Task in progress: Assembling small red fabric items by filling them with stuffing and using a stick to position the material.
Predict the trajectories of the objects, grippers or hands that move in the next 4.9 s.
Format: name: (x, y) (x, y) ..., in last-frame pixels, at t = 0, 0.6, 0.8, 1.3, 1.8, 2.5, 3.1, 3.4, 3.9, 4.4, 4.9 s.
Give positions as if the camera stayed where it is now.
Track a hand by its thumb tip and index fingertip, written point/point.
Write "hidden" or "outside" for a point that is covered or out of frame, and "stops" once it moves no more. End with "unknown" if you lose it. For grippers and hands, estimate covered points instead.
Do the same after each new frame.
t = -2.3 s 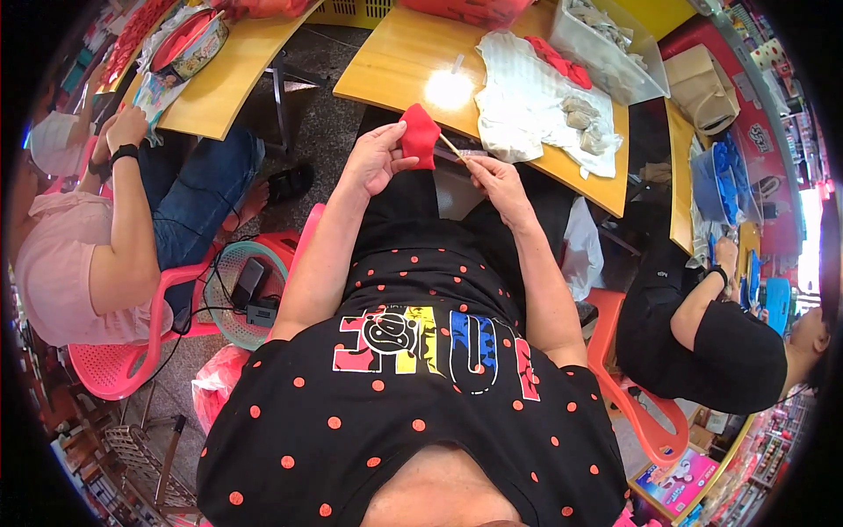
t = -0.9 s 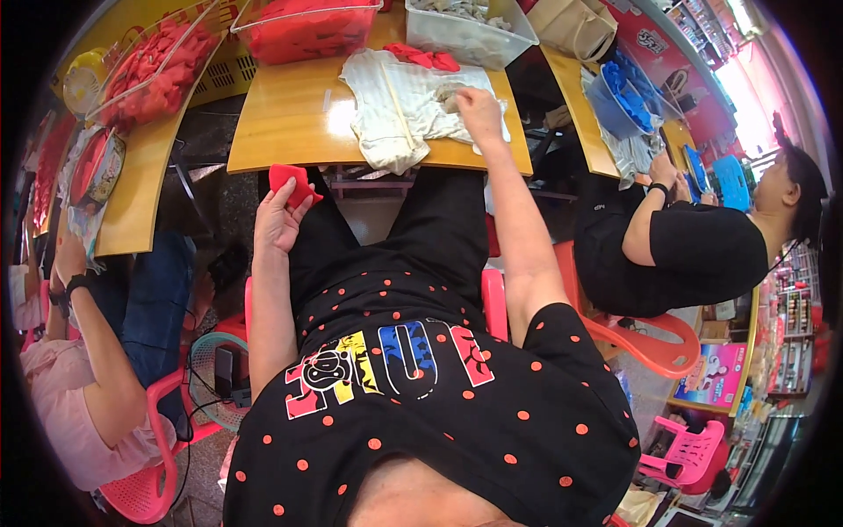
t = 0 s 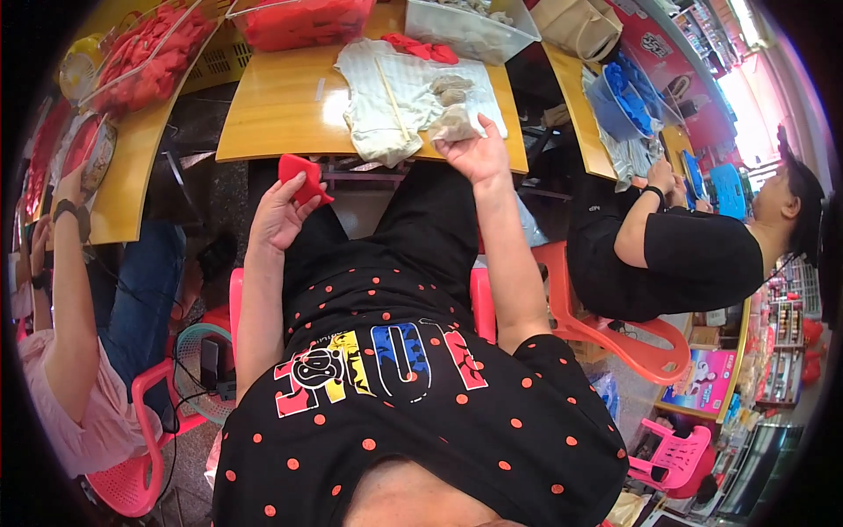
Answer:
small red fabric pouch: (302, 177) (339, 188) (337, 187) (336, 172) (317, 191) (301, 182) (323, 188) (328, 192) (342, 183) (342, 190) (332, 186)
beige stuffing sachet: (454, 125) (371, 184) (365, 186) (368, 184) (356, 188) (372, 193) (367, 200) (368, 211) (370, 212) (371, 207) (363, 205)
left hand: (299, 174)/(307, 169) (341, 189)/(345, 183) (337, 184)/(340, 182) (337, 167)/(337, 167) (320, 182)/(320, 182) (300, 175)/(304, 172) (319, 180)/(324, 182) (326, 183)/(330, 185) (344, 197)/(341, 192) (350, 198)/(350, 188) (343, 185)/(339, 173)
right hand: (478, 115)/(455, 107) (381, 165)/(369, 159) (373, 169)/(361, 162) (392, 170)/(365, 163) (377, 171)/(357, 163) (385, 160)/(368, 160) (355, 187)/(352, 179) (352, 193)/(346, 191) (357, 186)/(352, 191) (358, 185)/(355, 184) (354, 191)/(355, 184)

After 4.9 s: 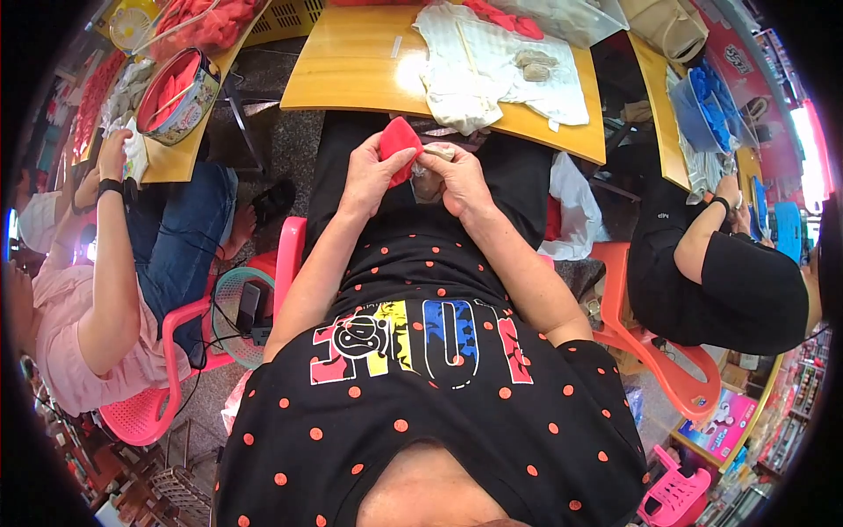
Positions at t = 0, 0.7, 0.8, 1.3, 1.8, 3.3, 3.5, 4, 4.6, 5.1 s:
small red fabric pouch: (399, 146) (431, 57) (434, 49) (418, 50) (420, 49) (435, 62) (433, 61) (432, 54) (431, 51) (405, 66)
beige stuffing sachet: (431, 170) (444, 103) (452, 93) (446, 66) (449, 58) (442, 91) (441, 87) (434, 82) (427, 70) (417, 80)
left hand: (412, 147)/(408, 134) (445, 63)/(449, 67) (445, 50)/(447, 50) (423, 41)/(428, 47) (418, 44)/(429, 53) (443, 56)/(446, 70) (438, 56)/(443, 69) (442, 54)/(441, 74) (423, 46)/(440, 65) (420, 56)/(436, 78)
right hand: (423, 154)/(424, 147) (454, 71)/(449, 65) (458, 62)/(454, 56) (447, 44)/(452, 41) (435, 56)/(437, 50) (449, 60)/(452, 58) (447, 56)/(448, 55) (441, 63)/(447, 56) (455, 54)/(454, 43) (440, 73)/(423, 50)

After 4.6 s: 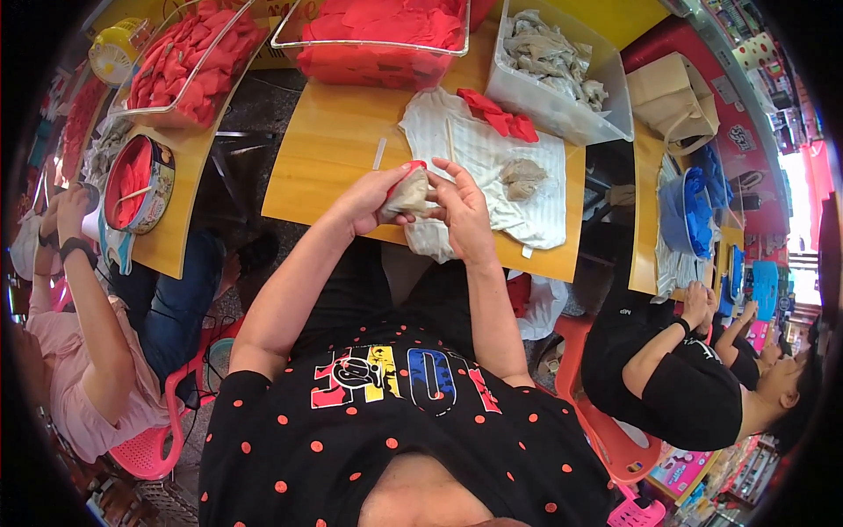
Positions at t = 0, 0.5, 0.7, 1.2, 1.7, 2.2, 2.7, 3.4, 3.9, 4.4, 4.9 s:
small red fabric pouch: (415, 167) (386, 196) (401, 175) (400, 203) (408, 211) (404, 215) (399, 220) (384, 205) (386, 207) (379, 215) (395, 181)
beige stuffing sachet: (408, 195) (396, 213) (410, 197) (426, 184) (432, 185) (434, 191) (431, 206) (417, 200) (410, 199) (400, 217) (413, 207)
left hand: (407, 163)/(423, 181) (402, 178)/(417, 202) (394, 152)/(418, 199) (408, 176)/(407, 172) (401, 165)/(403, 167) (403, 205)/(410, 191) (404, 199)/(401, 195) (378, 163)/(381, 164) (377, 168)/(387, 166) (390, 182)/(392, 183) (402, 188)/(391, 162)
right hand: (438, 186)/(439, 164) (420, 212)/(405, 191) (427, 200)/(422, 181) (417, 194)/(416, 183) (419, 194)/(433, 165) (419, 197)/(432, 167) (423, 195)/(430, 185) (411, 202)/(417, 186) (409, 207)/(406, 192) (400, 218)/(396, 208) (413, 199)/(404, 190)

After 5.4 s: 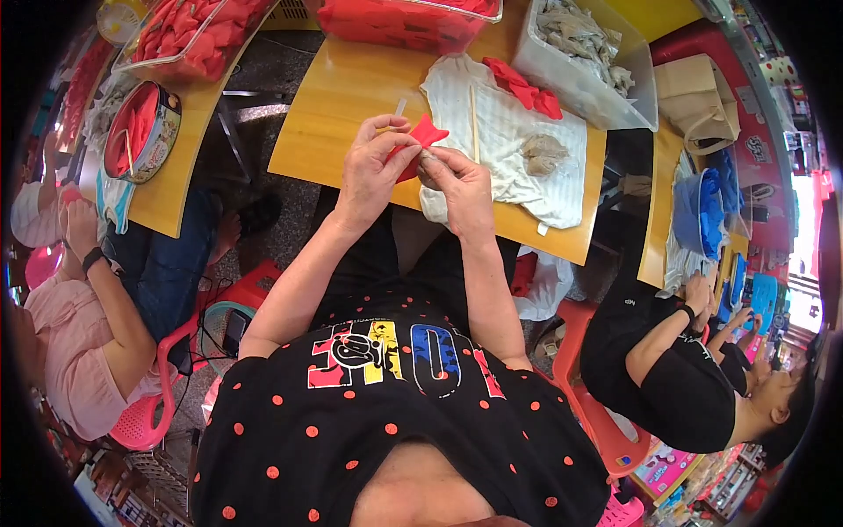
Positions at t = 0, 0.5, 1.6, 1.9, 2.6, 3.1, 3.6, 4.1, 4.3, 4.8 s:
small red fabric pouch: (419, 142) (430, 151) (406, 168) (414, 172) (416, 167) (413, 166) (416, 159) (407, 157) (410, 160) (415, 158)
beige stuffing sachet: (429, 169) (450, 167) (433, 173) (440, 168) (436, 168) (428, 173) (434, 170) (429, 166) (429, 179) (432, 168)
left hand: (417, 152)/(416, 142) (421, 154)/(420, 140) (413, 152)/(420, 149) (420, 151)/(430, 152) (413, 149)/(431, 152) (410, 143)/(431, 142) (415, 156)/(422, 145) stops
right hand: (427, 160)/(421, 151) (440, 154)/(443, 152) (422, 165)/(431, 157) (424, 162)/(432, 155) (425, 167)/(432, 154) (418, 174)/(412, 172) (430, 166)/(428, 156) (429, 164)/(435, 159) (426, 169)/(431, 161) (437, 163)/(429, 154)

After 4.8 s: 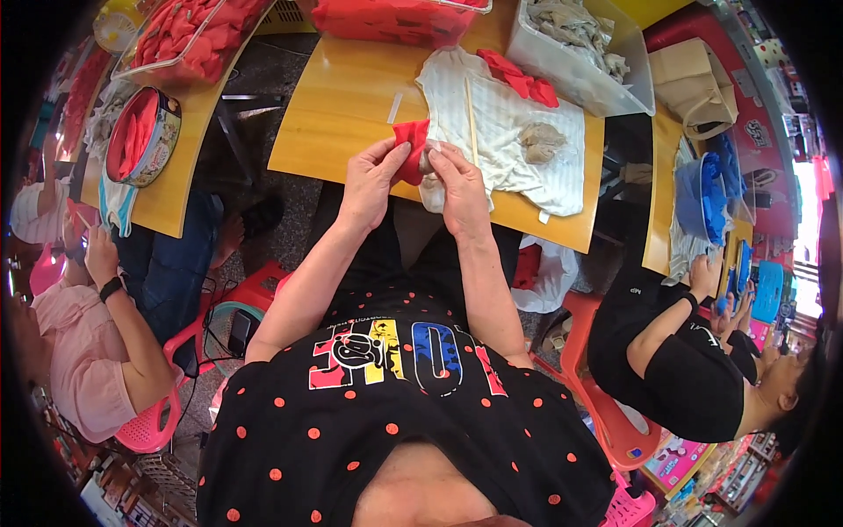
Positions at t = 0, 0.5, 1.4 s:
left hand: (402, 143)/(412, 136) (404, 148)/(417, 144) (421, 164)/(425, 146)
right hand: (435, 153)/(426, 145) (432, 157)/(436, 148) (433, 153)/(443, 142)

